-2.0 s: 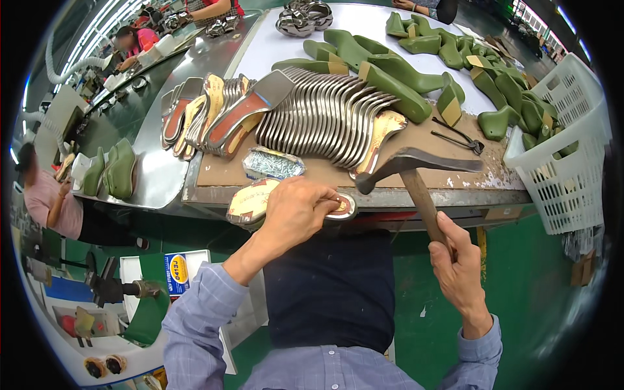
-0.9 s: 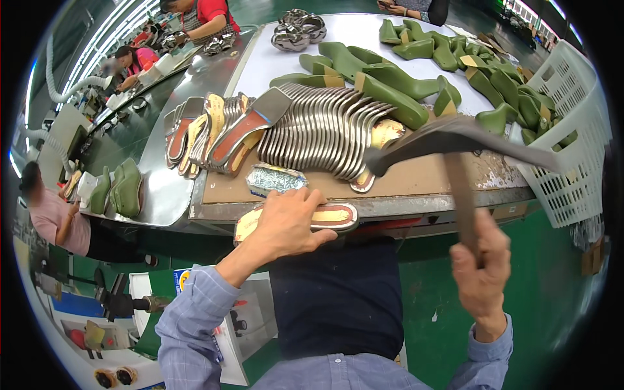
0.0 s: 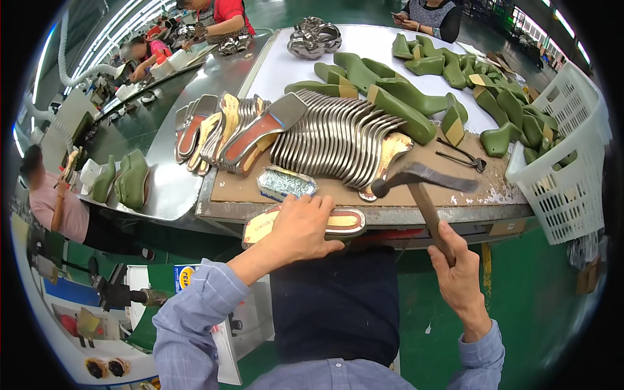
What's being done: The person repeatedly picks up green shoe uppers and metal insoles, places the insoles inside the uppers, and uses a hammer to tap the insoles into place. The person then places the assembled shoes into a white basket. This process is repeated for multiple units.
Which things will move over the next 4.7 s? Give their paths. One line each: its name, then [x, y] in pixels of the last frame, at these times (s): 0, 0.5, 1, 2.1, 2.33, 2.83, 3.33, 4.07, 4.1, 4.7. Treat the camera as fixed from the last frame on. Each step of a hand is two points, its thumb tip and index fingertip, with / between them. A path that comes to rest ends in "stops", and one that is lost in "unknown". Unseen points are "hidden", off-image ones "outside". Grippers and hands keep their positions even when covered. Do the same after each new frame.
wooden-handled hammer: [425, 205] [442, 187] [451, 181] [457, 200] stops
green shoe last with insole attached: [304, 225] [305, 227] [157, 175] stops
green shoe last: [402, 113] [402, 113] [402, 113] [396, 110] [416, 106] [318, 180] [326, 206] [303, 238] [303, 238] [304, 231]
silver-edged red and yellow insole: [387, 159] [387, 159] [387, 159] [317, 198] [319, 195] [314, 189] [307, 182] [300, 225] stops
left hand: [340, 243]/[325, 210] [339, 245]/[344, 205] [160, 189]/[148, 195] [316, 192]/[316, 181] [312, 187]/[314, 181] [305, 168]/[344, 160] [248, 170]/[261, 146] [292, 186]/[288, 183] [291, 184]/[288, 182] [338, 211]/[338, 201]
right hand: [429, 254]/[438, 224] [455, 222]/[453, 199] [437, 194]/[441, 182] [416, 139]/[422, 111] [434, 126]/[441, 98] [383, 239]/[376, 186] [360, 229]/[369, 198] [345, 247]/[341, 227] [345, 247]/[341, 226] [339, 251]/[338, 227]

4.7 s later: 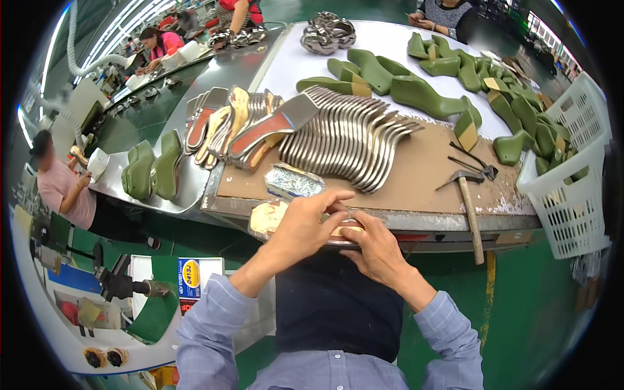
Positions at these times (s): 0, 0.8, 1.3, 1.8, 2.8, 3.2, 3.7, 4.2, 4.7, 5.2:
wooden-handled hammer: [470, 210] [451, 220] [452, 222] [450, 220] [470, 220] [459, 228] [451, 236] [447, 239] [415, 228] [447, 231]
left hand: [345, 214]/[346, 203] [349, 230]/[344, 225] [335, 246]/[341, 208] [332, 250]/[335, 218] [298, 188]/[293, 180] [290, 171]/[290, 165] [347, 225]/[349, 217] [346, 224]/[344, 222] [354, 229]/[351, 224] [336, 251]/[339, 218]
right hand: [344, 253]/[344, 229] [452, 262]/[459, 235] [446, 269]/[457, 236] [458, 270]/[468, 235] [465, 259]/[477, 234] [455, 266]/[465, 243] [448, 273]/[458, 249] [444, 275]/[454, 252] [423, 270]/[430, 238] [444, 278]/[455, 248]

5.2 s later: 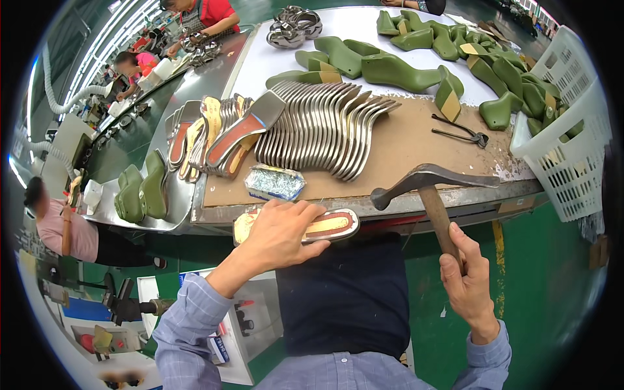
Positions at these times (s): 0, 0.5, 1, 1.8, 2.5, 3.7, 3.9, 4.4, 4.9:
wooden-handled hammer: [436, 210] [415, 221] [386, 225] [455, 169] [437, 151] [439, 161] [429, 158] [436, 166] [436, 166]
green shoe last with insole attached: [153, 184] [153, 184] [153, 184] [153, 184] [153, 184] [132, 171] hidden hidden hidden
green shoe last: [296, 230] [298, 231] [296, 234] [239, 201] [165, 192] [135, 172] [130, 187] stops
silver-edged red and yellow insole: [180, 136] [180, 136] [180, 136] [180, 136] [180, 136] [180, 136] [183, 127] [139, 129] [180, 167]
left hand: [323, 246]/[321, 211] [326, 244]/[321, 214] [325, 249]/[318, 217] [250, 217]/[229, 165] [168, 206]/[157, 210] [136, 180]/[122, 175] [185, 150]/[176, 149] [144, 139]/[134, 135] [183, 196]/[185, 188]
right hand: [441, 261]/[448, 227] [420, 269]/[426, 234] [398, 266]/[404, 237] [462, 196]/[465, 172] [454, 176]/[455, 155] [459, 186]/[464, 172] [449, 182]/[453, 166] [453, 114]/[465, 104] [495, 108]/[516, 118]

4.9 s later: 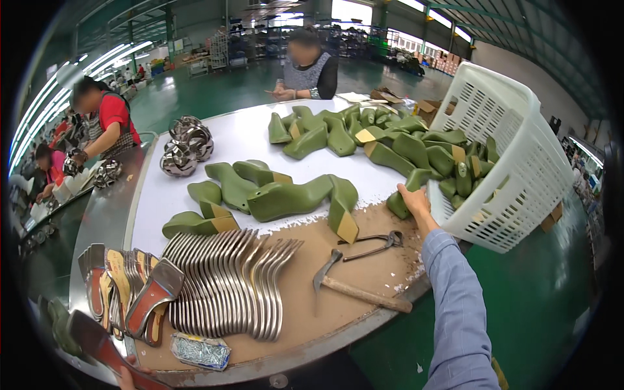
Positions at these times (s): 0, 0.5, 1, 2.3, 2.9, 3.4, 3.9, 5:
wooden-handled hammer: [356, 292] [356, 292] [356, 292] [356, 292] [356, 292] [342, 288] [360, 296] [343, 356]
green shoe last: [408, 193] [355, 235] outside outside outside outside outside outside
silver-edged red and yellow insole: [109, 356] [221, 358] [166, 389] outside outside outside outside outside
left hand: [120, 365]/[118, 353] [213, 356]/[217, 332] outside/[200, 353] [205, 341]/[198, 335] [196, 343]/[196, 338] [259, 372]/[255, 368] [262, 371]/[259, 367] outside/[250, 366]
right hand: [399, 188]/[423, 185] [347, 242]/[359, 198] outside/[268, 383] [277, 387]/[259, 373] [276, 388]/[258, 373] [344, 305]/[344, 283] [381, 323]/[370, 302] [370, 388]/[362, 365]

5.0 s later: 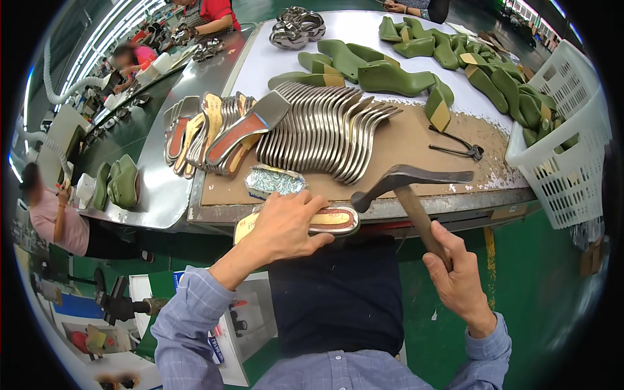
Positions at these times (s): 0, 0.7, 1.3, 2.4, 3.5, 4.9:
wooden-handled hammer: [416, 210] [554, 162] [431, 183] hidden [467, 195] [467, 195]
green shoe last: [296, 227] [298, 229] [296, 229] [154, 184] stops
green shoe last with tan toe: [439, 104] [439, 104] [439, 104] [431, 148] [288, 240] [364, 201]
silver and red insole: hidden hidden hidden hidden [383, 128] [382, 169]
left hand: [330, 240]/[321, 207] [333, 240]/[319, 207] [330, 244]/[332, 207] [394, 184]/[372, 108] [246, 219]/[287, 187] [351, 177]/[376, 171]
right hand: [424, 262]/[430, 225] [449, 243]/[462, 212] [439, 218]/[442, 193] [501, 165]/[467, 165] [398, 143]/[389, 133] [384, 236]/[379, 191]

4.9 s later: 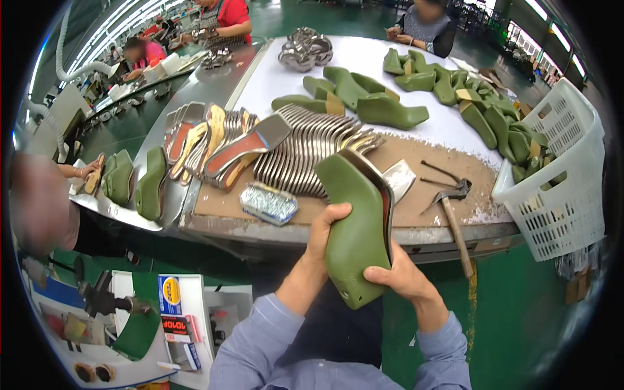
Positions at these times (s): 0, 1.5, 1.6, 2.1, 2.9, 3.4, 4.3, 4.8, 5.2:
wooden-handled hammer: [455, 229] [455, 229] [455, 229] [455, 229] [456, 217] [427, 241] [419, 246] [486, 220] [504, 210]
green shoe last with tan toe: [353, 229] [285, 250] stops
silver-edged red and yellow insole: [384, 200] [281, 246] stops
left hand: [344, 206]/[367, 202] [276, 203]/[273, 200] [275, 203]/[272, 199] [272, 188]/[267, 188] [323, 238]/[318, 237] [326, 246]/[323, 243] [309, 270]/[310, 237] stops
right hand: [370, 263]/[369, 221] [321, 263]/[309, 235] [319, 263]/[308, 235] [321, 262]/[309, 233] [461, 239]/[466, 218] [426, 282]/[435, 257] [412, 295]/[430, 265] [449, 289]/[477, 253] [464, 280]/[497, 240]

